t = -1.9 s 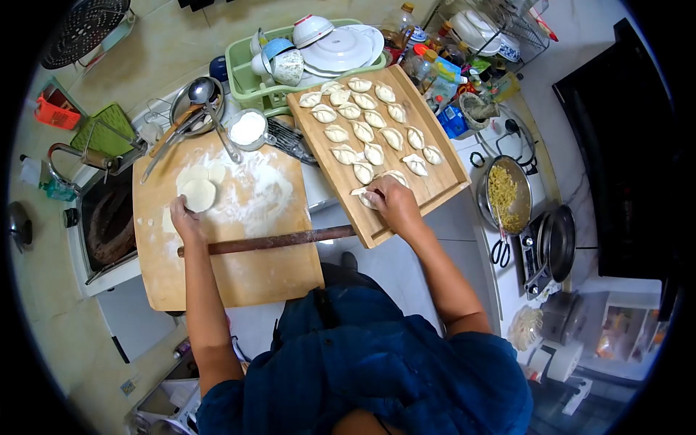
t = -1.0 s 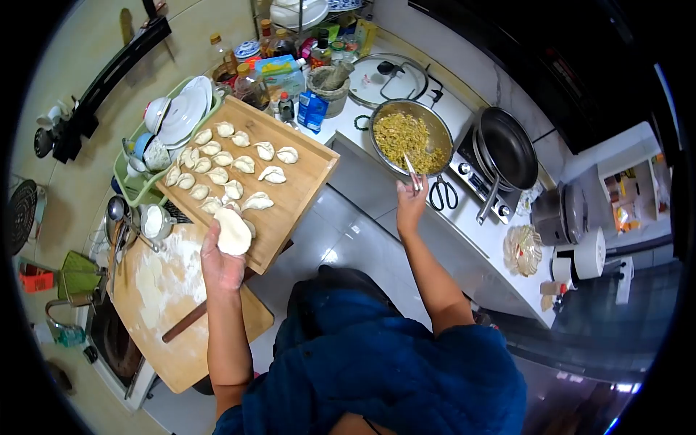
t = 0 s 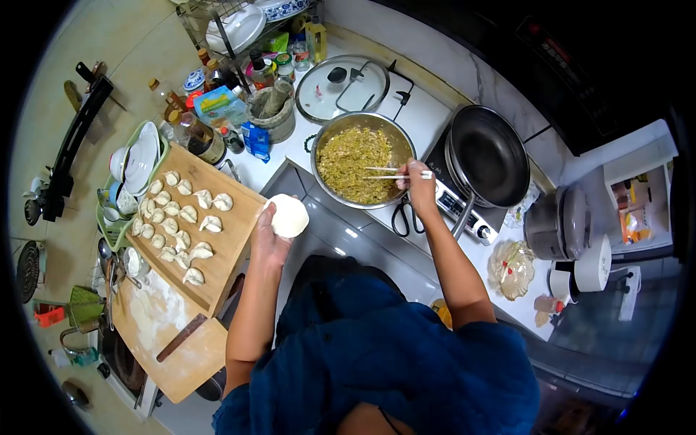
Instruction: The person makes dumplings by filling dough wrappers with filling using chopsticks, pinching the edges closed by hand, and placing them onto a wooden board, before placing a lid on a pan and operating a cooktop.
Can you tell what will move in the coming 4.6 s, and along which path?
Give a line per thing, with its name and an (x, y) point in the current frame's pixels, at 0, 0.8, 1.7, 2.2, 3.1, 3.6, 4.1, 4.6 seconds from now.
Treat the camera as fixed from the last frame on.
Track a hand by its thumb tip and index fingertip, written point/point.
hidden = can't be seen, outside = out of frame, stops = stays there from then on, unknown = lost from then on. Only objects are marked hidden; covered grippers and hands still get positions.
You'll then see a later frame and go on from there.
white chopsticks: (398, 173) (381, 168) (390, 164) (384, 172) (388, 161) (387, 167) (357, 190) (357, 190)
round dough wrapper / dumpling: (287, 216) (310, 175) (318, 167) (339, 160) (338, 160) (331, 165) (343, 173) (347, 171)
left hand: (271, 203)/(282, 197) (295, 162)/(305, 160) (304, 153)/(313, 153) (322, 151)/(339, 145) (321, 147)/(338, 144) (316, 151)/(331, 148) (328, 157)/(343, 158) (339, 159)/(352, 162)
right hand: (412, 160)/(403, 171) (413, 168)/(404, 174) (419, 171)/(410, 174) (415, 176)/(402, 181) (429, 166)/(408, 177) (389, 176)/(388, 176) (360, 192)/(355, 181) (356, 180)/(356, 172)

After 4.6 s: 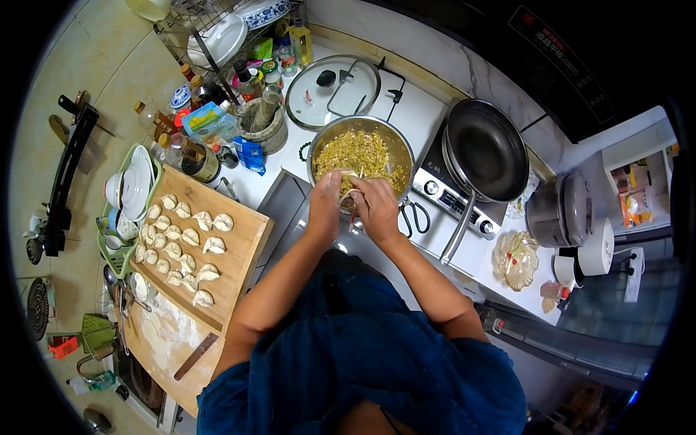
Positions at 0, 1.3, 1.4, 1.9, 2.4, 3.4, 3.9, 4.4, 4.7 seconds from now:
left hand: (337, 174)/(349, 174) (347, 191)/(345, 173) (344, 188)/(342, 170) (349, 188)/(349, 172) (354, 194)/(354, 177) (348, 197)/(343, 175) (344, 194)/(346, 181) (343, 196)/(338, 171) (356, 208)/(357, 188)
right hand: (355, 194)/(355, 186) (360, 184)/(363, 169) (362, 187)/(365, 172) (372, 182)/(373, 177) (368, 189)/(370, 182) (368, 186)/(370, 181) (362, 190)/(365, 184) stops

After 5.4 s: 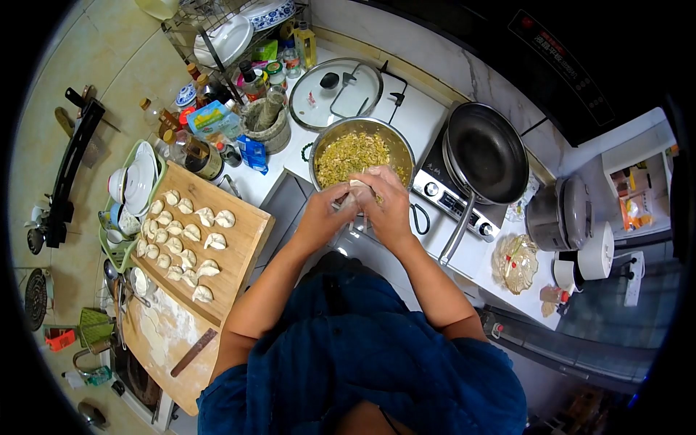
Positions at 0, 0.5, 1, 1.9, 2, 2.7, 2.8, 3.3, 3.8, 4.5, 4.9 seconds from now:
round dough wrapper / dumpling: (357, 189) (342, 185) (348, 188) (347, 192) (347, 198) (332, 235) (325, 244) (275, 305) (236, 346) (231, 271) (216, 286)
left hand: (359, 207)/(361, 195) (343, 184)/(339, 171) (343, 187)/(343, 179) (341, 186)/(342, 180) (342, 189)/(343, 186) (292, 215)/(327, 200) (291, 225)/(331, 206) (228, 306)/(262, 285) (196, 356)/(210, 335) (175, 374)/(176, 367) (149, 343)/(149, 343)
right hand: (359, 189)/(357, 182) (365, 183)/(363, 176) (356, 193)/(357, 184) (361, 188)/(360, 185) (358, 198)/(357, 192) (340, 235)/(339, 229) (329, 248)/(328, 243) (265, 328)/(259, 327) (218, 372)/(214, 370) (202, 294)/(204, 290) (184, 317)/(183, 313)

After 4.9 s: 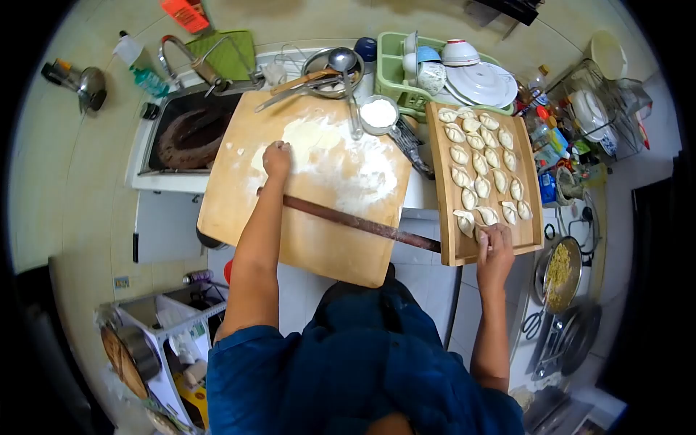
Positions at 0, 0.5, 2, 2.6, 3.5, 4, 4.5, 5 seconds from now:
white chopsticks: (545, 301) hidden (587, 307) (584, 304) (577, 312) (587, 321) (584, 316) (588, 323)
round dough wrapper / dumpling: hidden hidden (544, 284) (555, 274) (555, 267) (561, 270) (563, 277) (563, 276)
left hand: (286, 145)/(282, 144) (304, 125)/(300, 125) (551, 271)/(550, 269) (562, 260)/(560, 263) (562, 254)/(560, 256) (565, 258)/(568, 262) (568, 262)/(570, 268) (567, 263)/(568, 268)
right hand: (486, 234)/(488, 231) (453, 251)/(460, 249) (588, 301)/(578, 300) (583, 297)/(575, 299) (572, 321)/(569, 322) (581, 328)/(574, 326) (579, 330)/(571, 325) (584, 342)/(578, 332)

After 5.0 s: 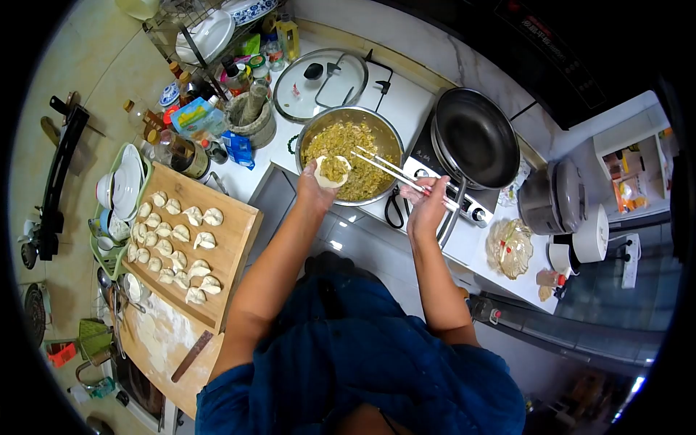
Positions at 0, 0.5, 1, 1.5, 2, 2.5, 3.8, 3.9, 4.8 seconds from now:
white chopsticks: (402, 177) (386, 187) (383, 182) (387, 180) (379, 189) (380, 185) (355, 207) stops
round dough wrapper / dumpling: (332, 171) (332, 167) (335, 167) (334, 167) (333, 169) (329, 170) (346, 183) (345, 182) (346, 174)
left hand: (313, 161)/(328, 155) (312, 159)/(326, 150) (316, 158)/(330, 151) (316, 157)/(332, 151) (315, 156)/(331, 150) (312, 158)/(326, 153) (340, 169)/(354, 169) (337, 167)/(354, 169) (345, 181)/(343, 165)
right hand: (448, 178)/(421, 184) (428, 190)/(402, 196) (429, 186)/(402, 192) (415, 183)/(396, 190) (399, 191)/(386, 201) (386, 188)/(384, 191) (354, 180)/(356, 176) (355, 179)/(355, 174) (360, 183)/(372, 161)

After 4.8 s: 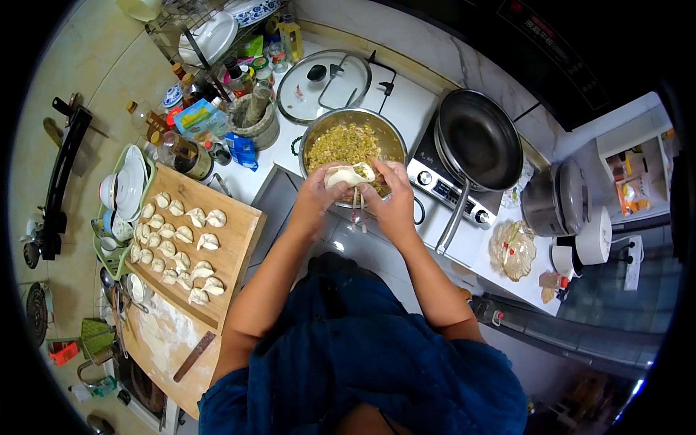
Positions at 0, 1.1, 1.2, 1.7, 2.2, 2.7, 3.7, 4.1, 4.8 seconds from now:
round dough wrapper / dumpling: (349, 176) (351, 181) (353, 182) (352, 181) (348, 183) (351, 184) (343, 190) (343, 206) (284, 267)
left hand: (348, 184)/(346, 168) (351, 185)/(351, 170) (352, 186)/(351, 171) (355, 189)/(351, 169) (356, 195)/(348, 163) (359, 198)/(361, 182) (344, 187)/(343, 177) (341, 206)/(339, 193) (283, 261)/(282, 254)
right hand: (363, 186)/(375, 163) (372, 182)/(372, 176) (373, 183)/(375, 176) (369, 180)/(371, 175) (364, 184)/(365, 175) (360, 181)/(362, 172) (364, 189)/(364, 185) (356, 197)/(356, 190) (294, 267)/(288, 263)

